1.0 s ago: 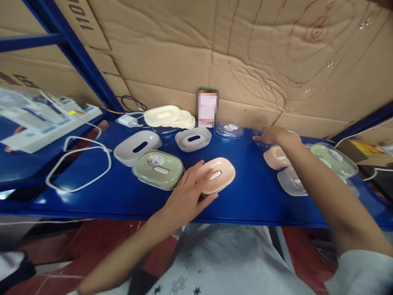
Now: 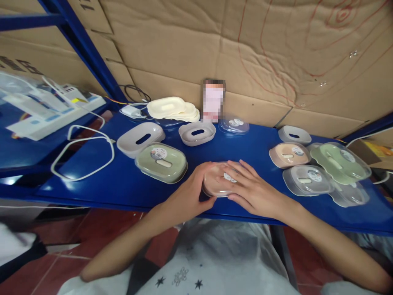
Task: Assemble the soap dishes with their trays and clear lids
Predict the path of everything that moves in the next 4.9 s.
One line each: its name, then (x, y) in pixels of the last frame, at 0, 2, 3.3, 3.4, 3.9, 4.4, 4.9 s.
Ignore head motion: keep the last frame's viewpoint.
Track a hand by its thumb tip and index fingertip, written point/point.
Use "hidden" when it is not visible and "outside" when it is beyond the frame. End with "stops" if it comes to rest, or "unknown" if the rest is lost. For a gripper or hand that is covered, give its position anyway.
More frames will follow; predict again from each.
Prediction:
peach soap dish: (221, 179) (264, 139) stops
clear lid with sticker: (223, 177) (265, 136) stops
grey soap dish: (295, 136) hidden (230, 179) (230, 178) (235, 179) (239, 178) (238, 179)
cream oval tray: (166, 107) (168, 102) (230, 177) (229, 175) (232, 176) (235, 177) (236, 177)
clear lid with sticker: (235, 124) (235, 124) (235, 124) (235, 124) (240, 123) (244, 129) (232, 169)
left hand: (213, 195)/(217, 165) (161, 113)/(160, 112) (195, 169)/(201, 157) (181, 150)/(185, 140) (230, 134)/(237, 123) (232, 139)/(238, 130) (223, 188)/(231, 179)

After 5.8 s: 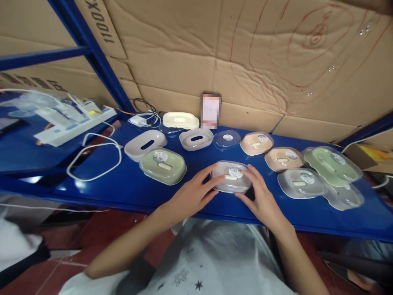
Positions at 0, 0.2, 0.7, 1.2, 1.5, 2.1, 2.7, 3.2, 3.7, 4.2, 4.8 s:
grey soap dish: (230, 178) (231, 178) (258, 154) (278, 136) (280, 139) stops
clear lid with sticker: (232, 175) (232, 175) (259, 150) (278, 133) (280, 136) stops
grey soap dish: (196, 138) (196, 138) (196, 138) (196, 138) (196, 138) (212, 168) (232, 173) (247, 177) (216, 178) (208, 176) (213, 181)
cream oval tray: (181, 120) (181, 120) (181, 120) (181, 120) (181, 120) (181, 120) (185, 119) (205, 180) (216, 179) (209, 178) (215, 181)
clear lid with sticker: (227, 138) (227, 138) (227, 138) (227, 138) (227, 138) (227, 138) (227, 138) (227, 138) (227, 138) (217, 151) (226, 154)
small green soap dish: (163, 166) (163, 166) (163, 166) (158, 165) (148, 174) stops
clear lid with sticker: (162, 161) (162, 161) (162, 161) (156, 160) (146, 168) stops
left hand: (216, 191)/(225, 178) (216, 193)/(225, 178) (219, 198)/(225, 190) (181, 176)/(184, 167) (167, 183)/(169, 182) (161, 171)/(164, 165) (178, 129)/(178, 127) (195, 195)/(202, 192) (207, 195)/(212, 186) (199, 192)/(203, 186) (204, 196)/(203, 171)

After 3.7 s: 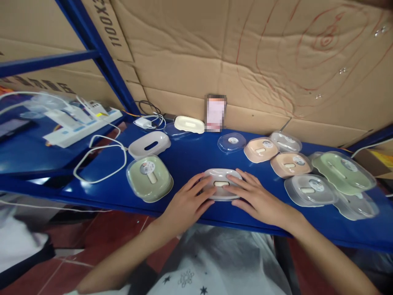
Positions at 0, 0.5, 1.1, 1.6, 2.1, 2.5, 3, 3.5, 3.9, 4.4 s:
grey soap dish: (222, 184) (214, 183) (219, 187) (214, 182) (219, 177) (216, 150) (236, 139) stops
cream oval tray: (221, 184) (213, 183) (219, 187) (215, 183) (223, 165) (229, 153) (236, 140) stops
clear lid with sticker: (232, 143) (222, 155) (231, 158) (215, 179) (220, 174) (217, 148) (237, 136) stops
grey soap dish: (150, 145) (150, 145) (150, 145) (150, 145) (150, 145) (156, 144) (186, 150) (226, 174) (250, 183) (249, 175)
cream oval tray: (189, 125) (189, 125) (189, 125) (189, 125) (189, 125) (189, 125) (189, 125) (191, 124) (196, 153) (215, 175)
left hand: (211, 200)/(217, 192) (203, 197)/(207, 191) (209, 202)/(208, 176) (210, 199)/(202, 166) (195, 188)/(198, 169) (160, 148)/(155, 145) (179, 157)/(186, 155) (189, 135)/(192, 132) (200, 171)/(211, 163) (208, 193)/(220, 174)
right hand: (234, 199)/(222, 185) (233, 171)/(221, 158) (234, 168)/(230, 155) (224, 200)/(212, 182) (227, 190)/(217, 176) (229, 158)/(217, 148) (217, 164)/(211, 145) (238, 193)/(227, 183) (258, 207)/(250, 191) (256, 198)/(248, 183)

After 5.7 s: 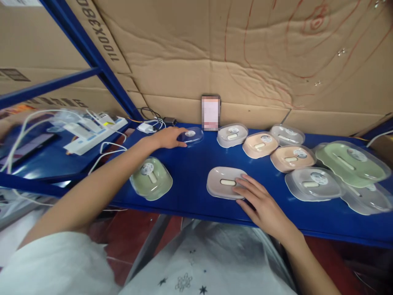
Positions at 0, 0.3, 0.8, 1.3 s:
clear lid with sticker: (190, 135) (224, 168) (229, 178) (226, 178)
left hand: (193, 146)/(192, 134) (211, 181)/(218, 164) (217, 192)/(228, 176) (217, 194)/(223, 177)
right hand: (241, 202)/(232, 193) (243, 200)/(248, 174) (241, 199)/(241, 173) (240, 199)/(242, 172)

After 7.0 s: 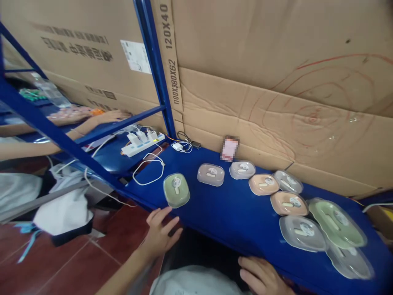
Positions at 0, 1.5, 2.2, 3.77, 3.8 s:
grey soap dish: (211, 175) (223, 178) (226, 180) (221, 179) (222, 180)
clear lid with sticker: (211, 172) (224, 176) (228, 178) (222, 177) (223, 178)
small green soap dish: (176, 190) (197, 169) (199, 182) (195, 167) (195, 167)
clear lid with sticker: (176, 186) (197, 166) (200, 175) (194, 156) (194, 156)
cream oval tray: (177, 190) (197, 170) (199, 182) (185, 191) (184, 190)
left hand: (176, 224)/(178, 220) (200, 159)/(197, 156) (203, 158)/(201, 167) (181, 202)/(185, 200) (179, 201)/(184, 200)
right hand: (248, 282)/(238, 272) (221, 186)/(221, 179) (209, 201)/(202, 193) (223, 189)/(222, 176) (226, 192)/(224, 178)

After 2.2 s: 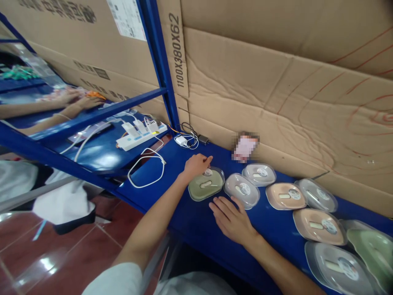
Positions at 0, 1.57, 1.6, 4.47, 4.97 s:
cream oval tray: (258, 175) (258, 175) (258, 175) (253, 182) (257, 189)
grey soap dish: (241, 191) (235, 190) (236, 192) (242, 181) (242, 181)
cream oval tray: (240, 192) (231, 190) (233, 192) hidden hidden
clear lid with sticker: (243, 188) (236, 186) (237, 189) (234, 165) (234, 165)
small green soap dish: (206, 184) (202, 169) stops
clear lid with sticker: (207, 178) (201, 153) stops
cream oval tray: (206, 185) (189, 200) (188, 199) (188, 187) (188, 187)
left hand: (212, 157)/(209, 167) (183, 215)/(189, 212) (181, 213)/(187, 211) unknown
right hand: (218, 215)/(209, 205) (236, 202)/(236, 185) (239, 205)/(239, 187) (259, 192)/(255, 185) (256, 202)/(247, 195)

